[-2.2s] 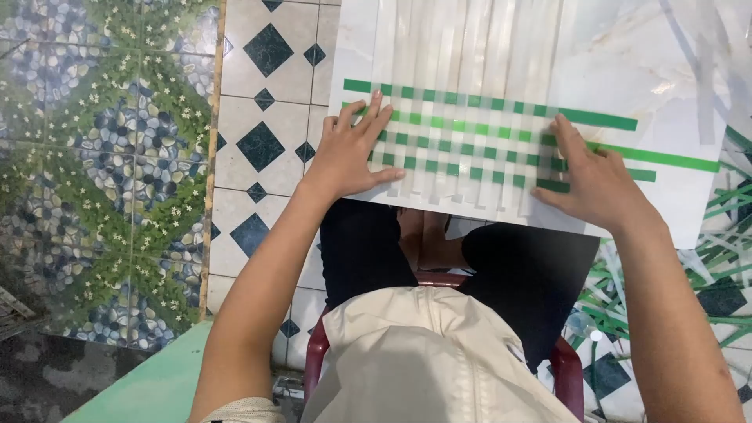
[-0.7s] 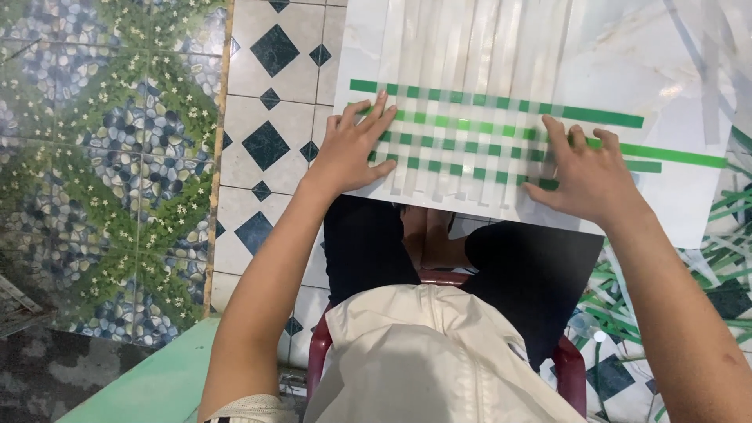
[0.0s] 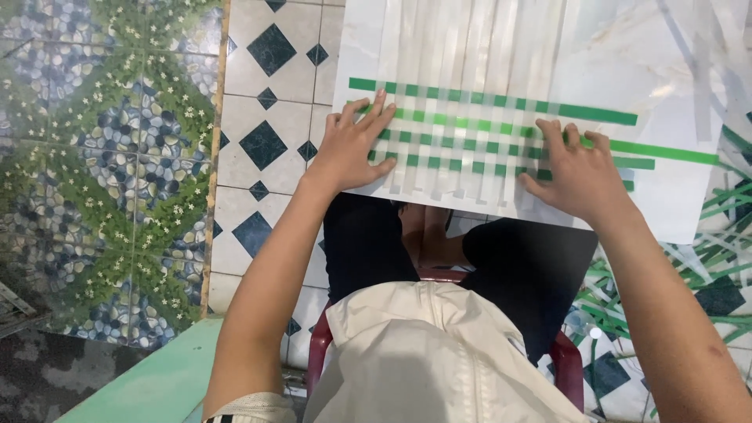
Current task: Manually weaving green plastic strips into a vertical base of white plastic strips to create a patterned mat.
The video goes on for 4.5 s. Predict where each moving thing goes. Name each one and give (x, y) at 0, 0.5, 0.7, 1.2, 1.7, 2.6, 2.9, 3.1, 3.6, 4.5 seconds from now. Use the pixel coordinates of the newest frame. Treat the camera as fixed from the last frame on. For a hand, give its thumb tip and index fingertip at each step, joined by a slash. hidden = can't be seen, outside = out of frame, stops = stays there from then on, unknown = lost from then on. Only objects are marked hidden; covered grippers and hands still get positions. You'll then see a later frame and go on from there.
left hand: (393, 161)/(394, 105) (412, 174)/(393, 109) (413, 175)/(393, 107) (422, 168)/(395, 105) (473, 145)/(443, 93) (552, 164)/(561, 127) (548, 165)/(562, 122) (557, 170)/(559, 125) (553, 198)/(561, 122) (546, 196)/(554, 120)
right hand: (523, 178)/(540, 124) (486, 187)/(513, 126) (476, 194)/(508, 134) (541, 154)/(564, 119) (511, 130)/(528, 100) (582, 138)/(581, 109) (565, 137)/(565, 110) (582, 122)/(585, 98) (576, 119)/(585, 92) (573, 120)/(586, 91)

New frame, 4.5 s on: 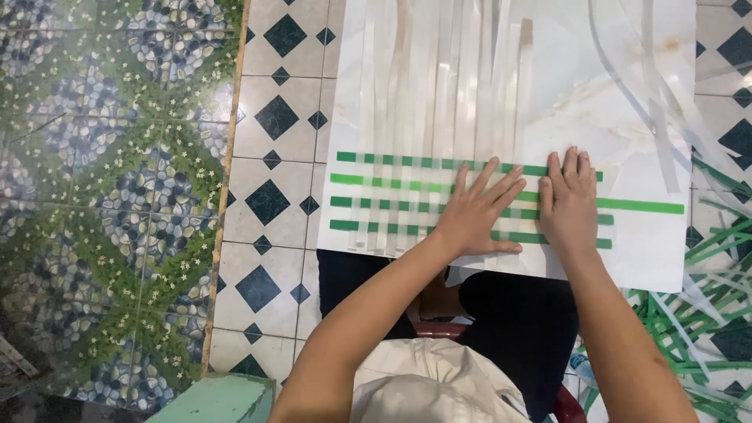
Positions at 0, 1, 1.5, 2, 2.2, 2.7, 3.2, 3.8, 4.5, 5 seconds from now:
left hand: (524, 252)/(524, 181) (520, 250)/(524, 182) (519, 250)/(521, 182) (485, 223)/(491, 168) (352, 224)/(354, 169) (344, 233)/(347, 152) (345, 227)/(350, 159) (294, 173)/(307, 165) (310, 171)/(306, 165) (310, 174)/(308, 167)
right hand: (543, 179)/(552, 153) (543, 179)/(551, 153) (542, 178)/(551, 153) (546, 183)/(551, 156) (548, 184)/(547, 158) (517, 194)/(527, 167) (532, 187)/(530, 172) (484, 240)/(511, 183) (411, 207)/(440, 159) (412, 205)/(441, 158)

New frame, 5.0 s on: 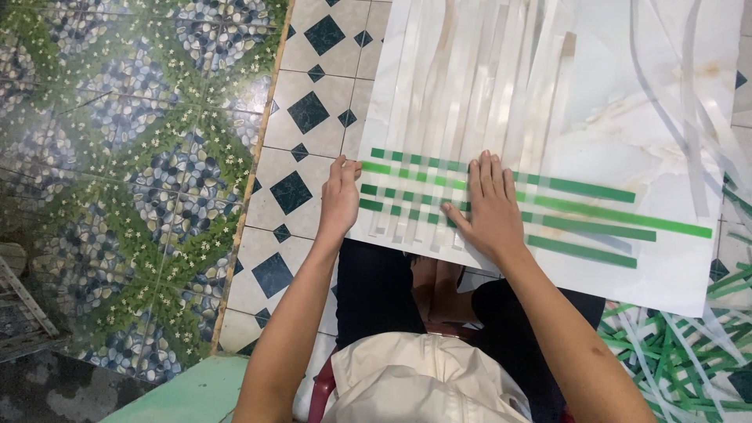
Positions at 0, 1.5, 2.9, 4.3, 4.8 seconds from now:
left hand: (348, 164)/(344, 158) (357, 166)/(355, 161) (369, 163)/(358, 158) (373, 188)/(366, 170) (335, 174)/(358, 172)

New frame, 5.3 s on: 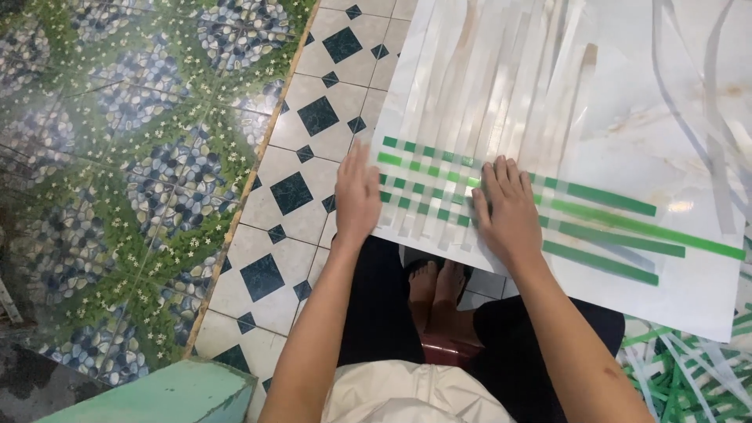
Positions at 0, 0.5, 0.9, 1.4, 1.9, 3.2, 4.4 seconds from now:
left hand: (372, 166)/(369, 143) (418, 215)/(428, 148) (408, 218)/(453, 138) (402, 213)/(450, 139) (424, 220)/(460, 145) (426, 215)/(457, 142) (427, 211)/(437, 162)
right hand: (472, 192)/(484, 165) (516, 180)/(506, 157) (496, 244)/(525, 152) (514, 240)/(516, 152) (503, 236)/(513, 157) (490, 235)/(509, 149) (491, 233)/(502, 171)

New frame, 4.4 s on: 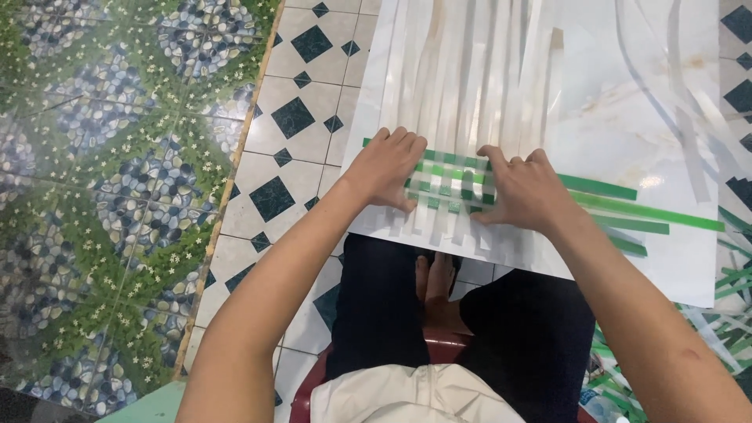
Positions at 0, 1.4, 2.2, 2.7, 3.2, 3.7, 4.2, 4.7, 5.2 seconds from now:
woven mat of green and white plastic strips: (468, 166) (467, 166) (466, 165) (466, 164) (466, 166) (468, 167) (473, 158) (491, 160) (511, 171)
left hand: (410, 205)/(415, 154) (410, 202)/(414, 158) (411, 200)/(411, 165) (412, 202)/(413, 163) (413, 200)/(413, 163) (413, 201)/(411, 165) (414, 195)/(411, 152) (413, 205)/(406, 156) (399, 208)/(410, 181)
right hand: (476, 221)/(481, 157) (472, 221)/(489, 174) (501, 186)/(521, 121) (513, 234)/(531, 133) (513, 230)/(529, 139) (516, 226)/(532, 142) (519, 222)/(540, 128) (540, 241)/(583, 127) (581, 255)/(664, 149)

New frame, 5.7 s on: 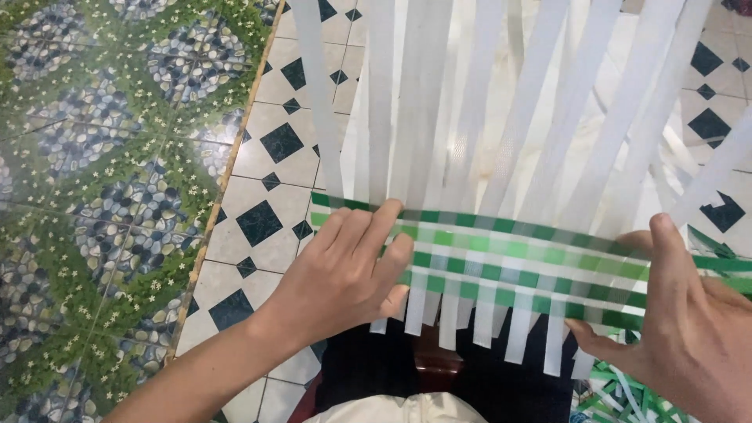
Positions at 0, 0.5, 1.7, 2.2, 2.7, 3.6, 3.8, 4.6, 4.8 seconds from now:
woven mat of green and white plastic strips: (496, 226) (499, 217) (500, 192) (528, 132) (511, 149) (500, 158) (488, 184) (465, 197) (465, 199)
left hand: (387, 268)/(393, 243) (396, 264)/(398, 220) (426, 194)/(421, 143) (423, 169)/(430, 79) (424, 188)/(409, 151) (415, 204)/(408, 155) (415, 225)/(407, 181) (403, 239)/(400, 197) (402, 238)/(402, 199)
right hand: (578, 323)/(653, 212) (564, 311)/(621, 185) (615, 226)/(595, 189) (610, 207)/(641, 114) (553, 226)/(612, 162) (542, 238)/(592, 171) (523, 259)/(563, 196) (508, 259)/(527, 204) (506, 261)/(525, 207)

